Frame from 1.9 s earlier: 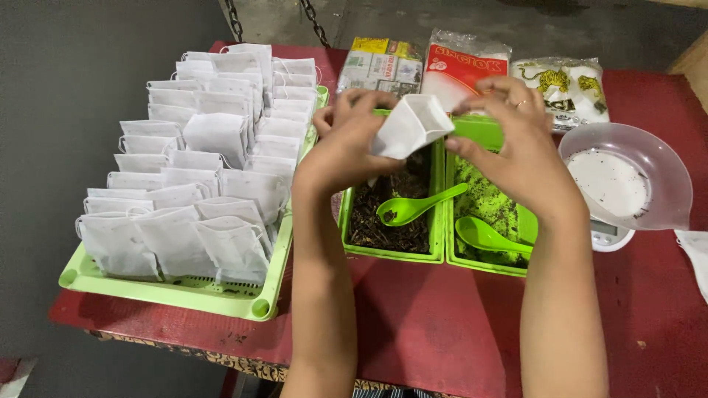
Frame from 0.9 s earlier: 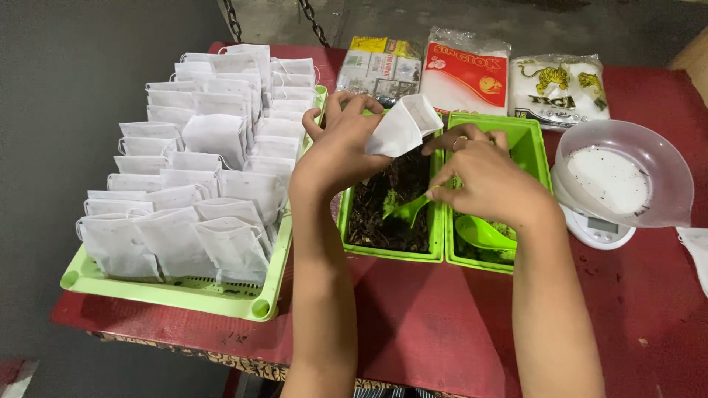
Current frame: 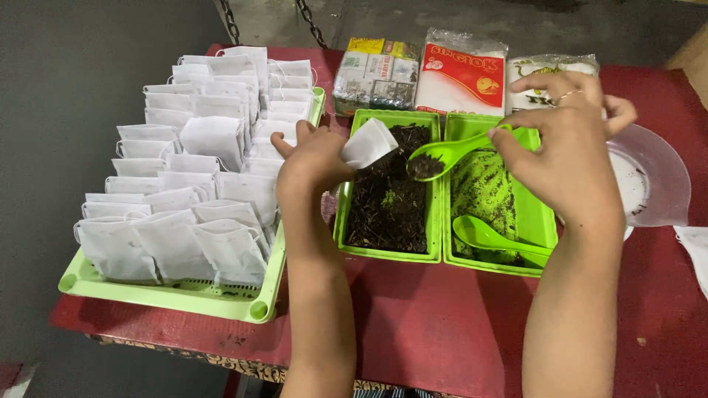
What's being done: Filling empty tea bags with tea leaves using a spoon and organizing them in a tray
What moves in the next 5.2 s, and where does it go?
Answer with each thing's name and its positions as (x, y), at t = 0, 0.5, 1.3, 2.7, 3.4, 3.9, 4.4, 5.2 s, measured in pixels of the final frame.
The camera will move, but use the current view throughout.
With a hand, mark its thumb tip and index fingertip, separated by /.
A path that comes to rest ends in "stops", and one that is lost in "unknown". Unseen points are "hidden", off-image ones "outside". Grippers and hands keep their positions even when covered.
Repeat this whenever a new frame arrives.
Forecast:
white drawstring tea bag: (368, 145) (393, 147) (378, 126) (438, 102) (457, 90) (450, 105) (425, 115) (426, 124)
green plastic spoon: (448, 154) (455, 115) (438, 166) (397, 189) stops
left hand: (356, 171)/(363, 163) (366, 172)/(370, 171) (372, 161)/(361, 144) (442, 134)/(437, 120) (444, 148)/(433, 126) (439, 149)/(431, 125) (415, 132)/(407, 113) (400, 126)/(390, 123)
right hand: (492, 133)/(494, 133) (509, 99)/(514, 102) (482, 135)/(478, 137) (453, 122)/(456, 108) (462, 113)/(460, 97) (445, 123)/(447, 105) (447, 120)/(449, 126) (452, 118)/(457, 110)

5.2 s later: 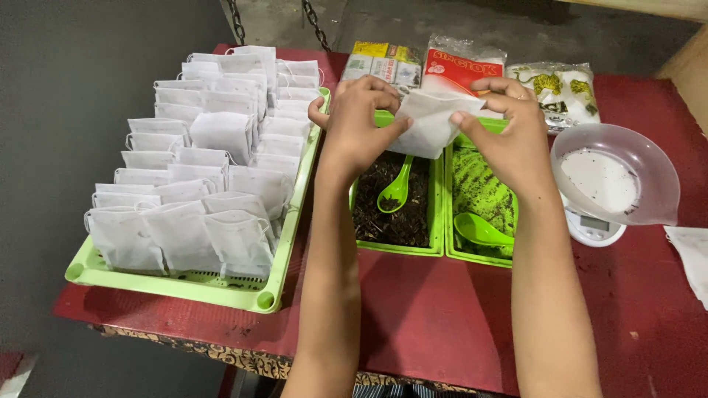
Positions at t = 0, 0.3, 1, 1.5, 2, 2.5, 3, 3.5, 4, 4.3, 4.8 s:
white drawstring tea bag: (431, 122) (483, 111) (655, 161) (641, 166) (627, 162) (624, 163) (624, 160) (614, 129) (462, 93) (341, 91) (260, 85)
left hand: (406, 123)/(397, 120) (457, 117)/(450, 125) (619, 148)/(614, 150) (607, 152)/(603, 150) (593, 140)/(587, 136) (594, 156)/(587, 145) (590, 156)/(589, 143) (570, 131)/(569, 121) (419, 101)/(422, 100) (300, 98)/(302, 105) (232, 96)/(231, 100)
right hand: (457, 115)/(462, 108) (510, 102)/(510, 102) (696, 164)/(700, 159) (677, 175)/(681, 168) (698, 181)/(699, 173) (652, 180)/(651, 172) (647, 177)/(649, 171) (641, 146)/(643, 148) (485, 111)/(492, 108) (366, 111)/(376, 109) (291, 100)/(295, 97)

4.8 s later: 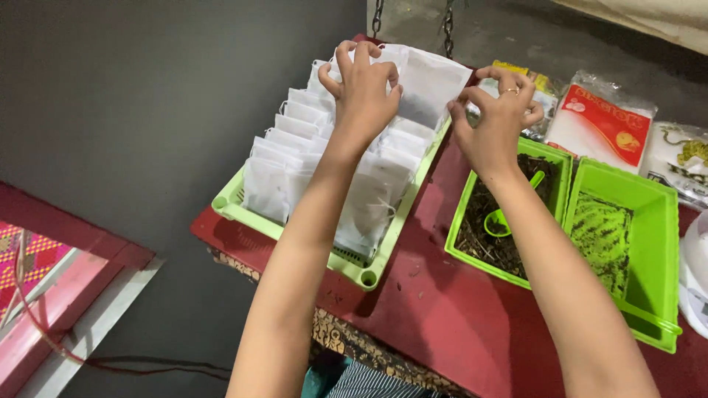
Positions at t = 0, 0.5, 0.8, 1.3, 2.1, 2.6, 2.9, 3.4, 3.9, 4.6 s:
white drawstring tea bag: (427, 86) (442, 68) (439, 80) stops
white drawstring tea bag: outside outside outside outside outside outside outside outside outside (613, 147)
left hand: (396, 90)/(396, 93) (413, 72)/(413, 72) (406, 83)/(409, 76) (407, 81)/(410, 76) (584, 126)/(578, 131) outside outside outside outside (625, 138)/(587, 139)
right hand: (451, 107)/(456, 105) (462, 79)/(462, 84) (457, 93)/(457, 95) (458, 98)/(460, 99) (596, 162)/(590, 161) outside outside outside outside (626, 184)/(619, 169)

